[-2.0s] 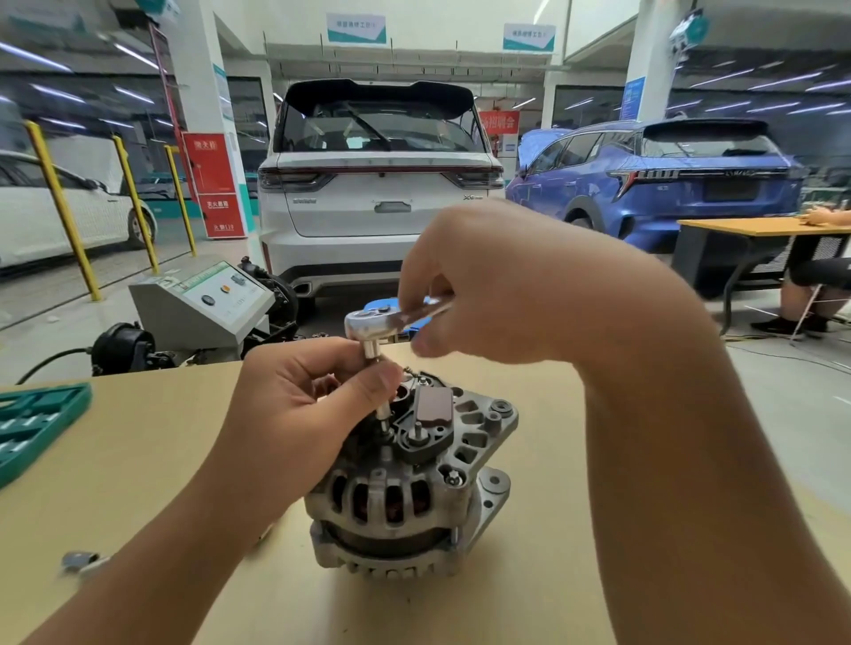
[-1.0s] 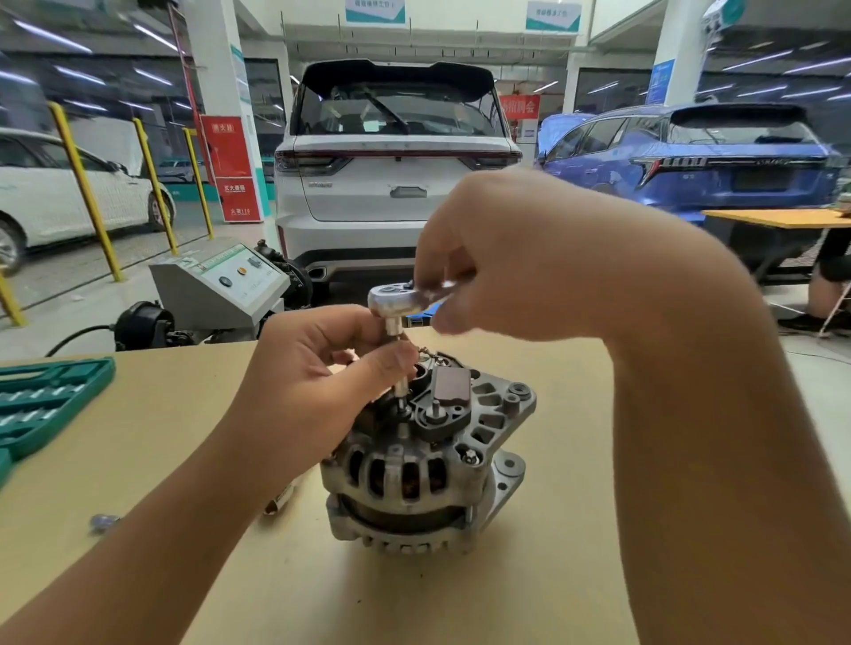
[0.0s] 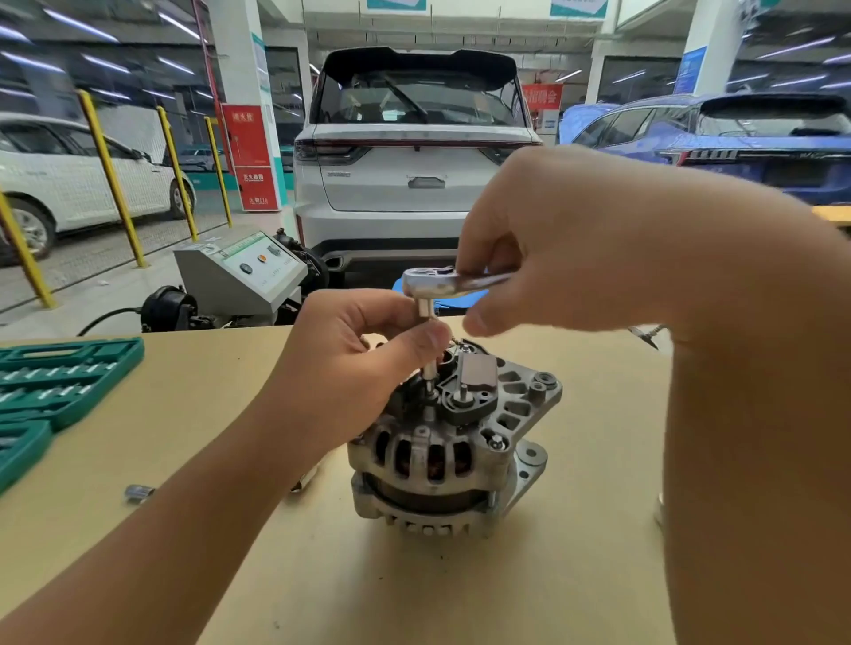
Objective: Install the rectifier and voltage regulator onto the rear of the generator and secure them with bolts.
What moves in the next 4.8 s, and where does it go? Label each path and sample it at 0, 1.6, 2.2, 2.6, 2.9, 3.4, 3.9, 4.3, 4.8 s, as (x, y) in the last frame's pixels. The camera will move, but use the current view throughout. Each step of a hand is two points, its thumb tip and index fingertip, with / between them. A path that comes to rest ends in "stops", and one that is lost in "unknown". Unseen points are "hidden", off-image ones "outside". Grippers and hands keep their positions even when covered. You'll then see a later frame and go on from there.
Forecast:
small green-handled ratchet wrench: (476, 281) (460, 270) (484, 278) (482, 264) (469, 285) (495, 288) (497, 269) (483, 263) (471, 292)
left hand: (445, 327)/(449, 339) (437, 340)/(445, 347) (446, 340)/(453, 335) (441, 334)/(448, 339) (443, 340)/(448, 341) (453, 335)/(447, 342) (441, 333)/(447, 327) (443, 326)/(445, 332) (455, 329)/(456, 317)
right hand: (459, 312)/(460, 295) (462, 285)/(432, 294) (474, 290)/(456, 280) (469, 283)/(434, 275) (470, 302)/(420, 262) (462, 325)/(449, 287) (489, 278)/(456, 267) (469, 272)/(445, 278) (439, 314)/(468, 305)

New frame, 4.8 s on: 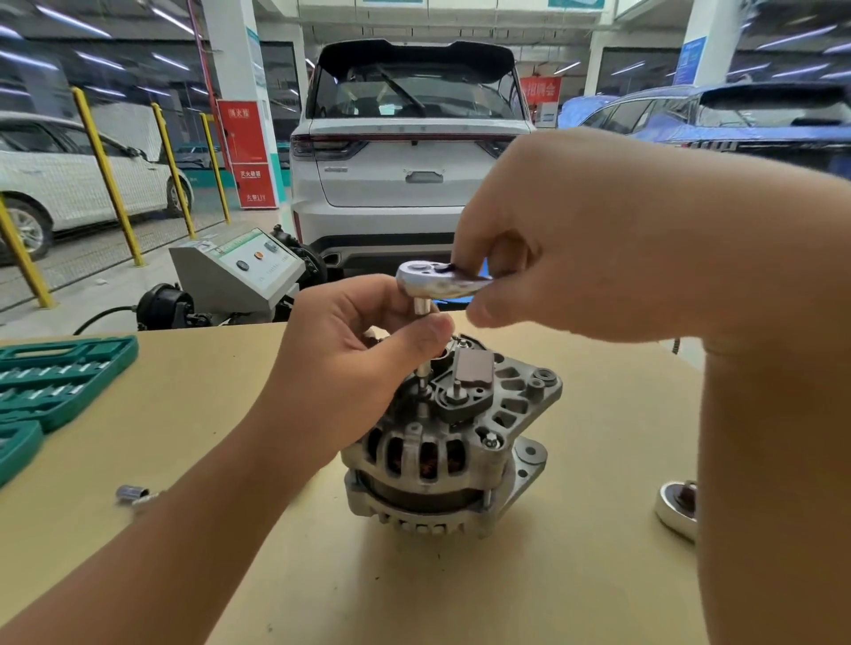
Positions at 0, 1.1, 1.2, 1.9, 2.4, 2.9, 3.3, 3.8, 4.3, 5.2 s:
small green-handled ratchet wrench: (465, 283) (511, 214) (516, 209) (507, 220) (488, 256) (477, 258) (468, 280) (479, 271) (471, 279) (450, 278)
chrome extension bar: (423, 313) (439, 268) (446, 259) (441, 266) (427, 307) (418, 308) (411, 333) (418, 327) (416, 329) (416, 314)
small chrome bit socket: (423, 371) (431, 313) (439, 302) (433, 310) (428, 346) (416, 348) (412, 370) (417, 364) stops
left hand: (449, 323)/(451, 310) (433, 406)/(444, 383) (430, 402)/(445, 383) (441, 348)/(435, 356) (432, 365)/(422, 367) (430, 373)/(435, 358) (424, 388)/(416, 385) (431, 377)/(422, 381) (436, 377)/(425, 381) (434, 327)/(444, 314)
right hand: (432, 307)/(463, 297) (467, 246)/(462, 224) (477, 238)/(471, 212) (482, 248)/(466, 219) (456, 286)/(438, 253) (454, 284)/(423, 259) (442, 307)/(410, 279) (446, 300)/(407, 270) (457, 297)/(419, 278) (416, 299)/(441, 292)

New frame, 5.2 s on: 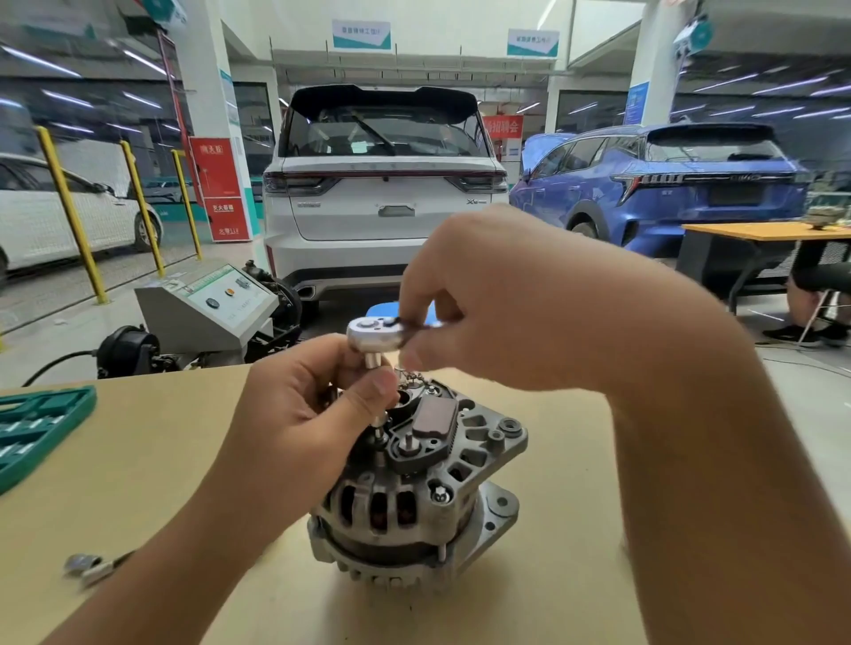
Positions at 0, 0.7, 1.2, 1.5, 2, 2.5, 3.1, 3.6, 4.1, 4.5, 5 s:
small green-handled ratchet wrench: (406, 334) (420, 339) (427, 319) (417, 328) (424, 331) (426, 324) (415, 333) (417, 325) (411, 333) (422, 316) (408, 337)
right hand: (373, 357)/(398, 346) (404, 363)/(416, 348) (436, 329)/(407, 329) (434, 326)/(400, 325) (423, 341)/(411, 338) (454, 317)/(411, 326) (412, 345)/(413, 332) (407, 338)/(403, 333) (428, 329)/(401, 329) (429, 321)/(397, 330) (416, 337)/(409, 319)

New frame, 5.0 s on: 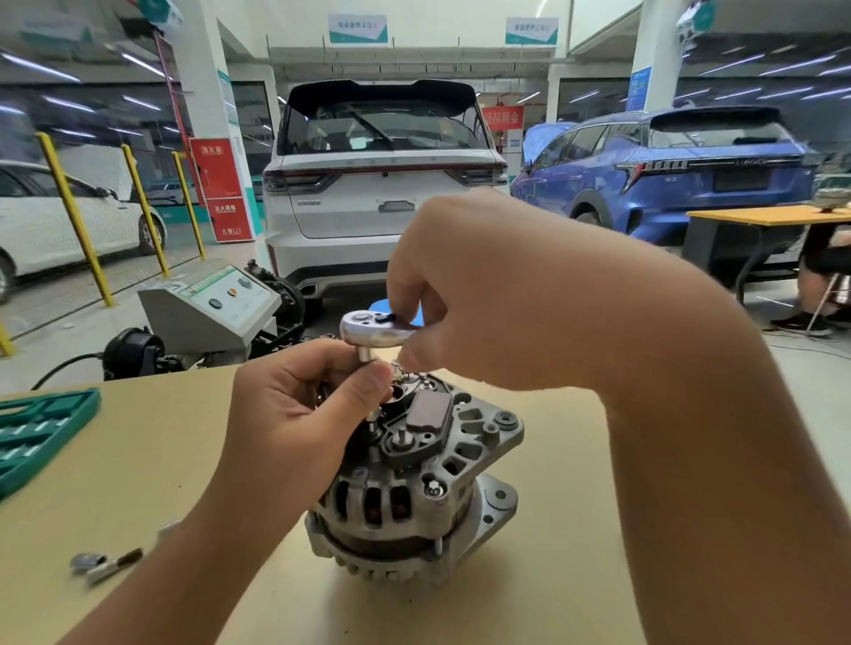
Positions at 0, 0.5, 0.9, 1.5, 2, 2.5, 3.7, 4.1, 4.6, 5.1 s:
silver alternator (generator): (407, 479) (407, 479) (407, 479) (407, 479) (411, 479) (404, 484) (378, 500) stops
small green-handled ratchet wrench: (399, 331) (398, 312) (410, 323) (405, 312) (452, 268) (475, 254) (400, 333) (399, 330) (392, 326) (390, 338)
chrome extension bar: (366, 360) (363, 366) (364, 356) (360, 365) (412, 311) (426, 298) (365, 382) (364, 377) (358, 373) (352, 382)
small chrome bit socket: (372, 416) (370, 418) (369, 413) (367, 417) (411, 348) (421, 339) (368, 424) (366, 418) (358, 414) hidden
left hand: (389, 368)/(391, 365) (391, 369)/(393, 371) (390, 367)/(393, 360) (386, 362)/(393, 365) (466, 421)/(419, 355) (404, 456)/(411, 387) (366, 473)/(379, 432) (367, 442)/(368, 433) (370, 437)/(361, 442) (388, 400)/(377, 411)
right hand: (407, 332)/(400, 314) (401, 328)/(385, 335) (393, 336)/(390, 331) (401, 319)/(390, 331) (444, 275)/(456, 278) (460, 261)/(477, 264) (377, 348)/(397, 343) (388, 339)/(401, 337) (388, 335)/(398, 334) (378, 360)/(407, 343)

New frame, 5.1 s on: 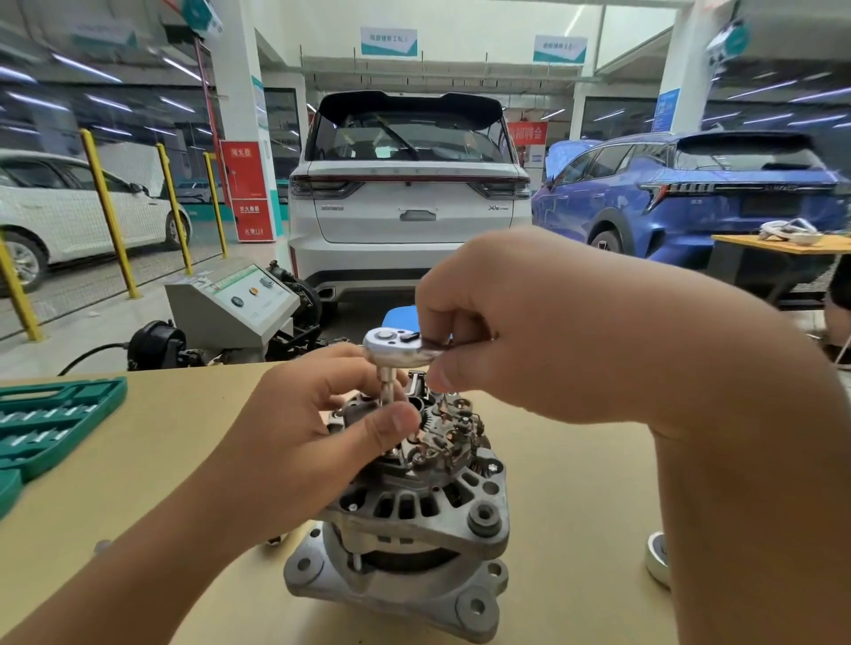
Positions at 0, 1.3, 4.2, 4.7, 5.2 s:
small green-handled ratchet wrench: (428, 350) (421, 335) hidden hidden (496, 354)
chrome extension bar: (387, 391) (379, 384) (362, 381) (371, 381) (373, 377)
left hand: (422, 411)/(408, 420) (399, 394)/(404, 393) (405, 389)/(409, 377) (403, 395)/(406, 387) (402, 384)/(411, 391)
right hand: (414, 370)/(444, 355) (418, 342)/(382, 342) unknown

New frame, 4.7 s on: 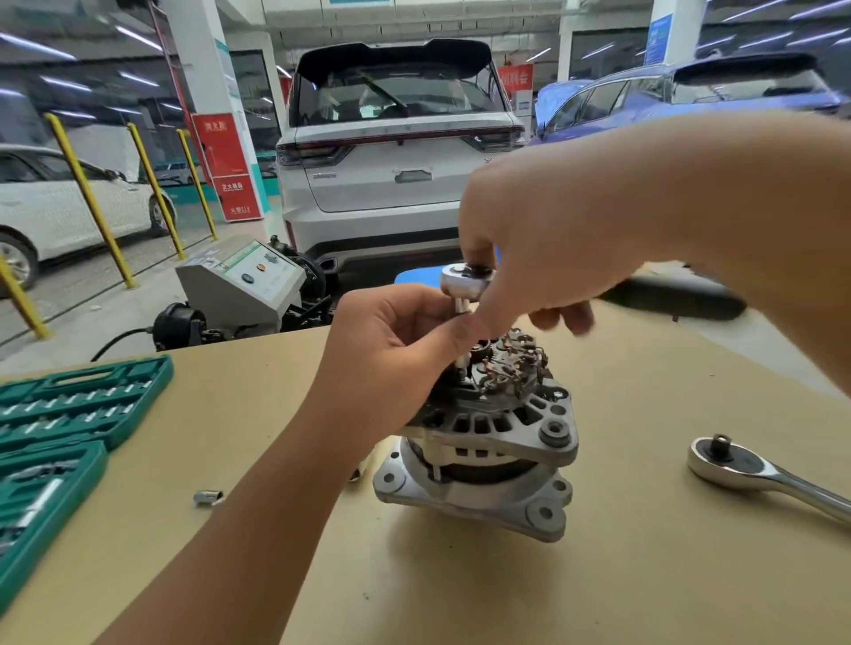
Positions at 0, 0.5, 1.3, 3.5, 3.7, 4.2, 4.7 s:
silver alternator (generator): (480, 432) (480, 432) (480, 432) (480, 432) (480, 432) (487, 427) (508, 404)
small green-handled ratchet wrench: hidden (573, 276) (727, 526) (440, 631) stops
chrome extension bar: (461, 311) (465, 306) (621, 439) (327, 622) (327, 622) (327, 622) hidden
small chrome bit socket: (461, 360) (464, 361) (334, 573) (347, 584) (347, 584) (347, 584) hidden
left hand: (482, 326)/(486, 317) (480, 316)/(485, 323) (383, 573)/(351, 572) (250, 512)/(238, 416) (407, 329)/(401, 367) (429, 369)/(456, 408) (402, 365)/(423, 374)

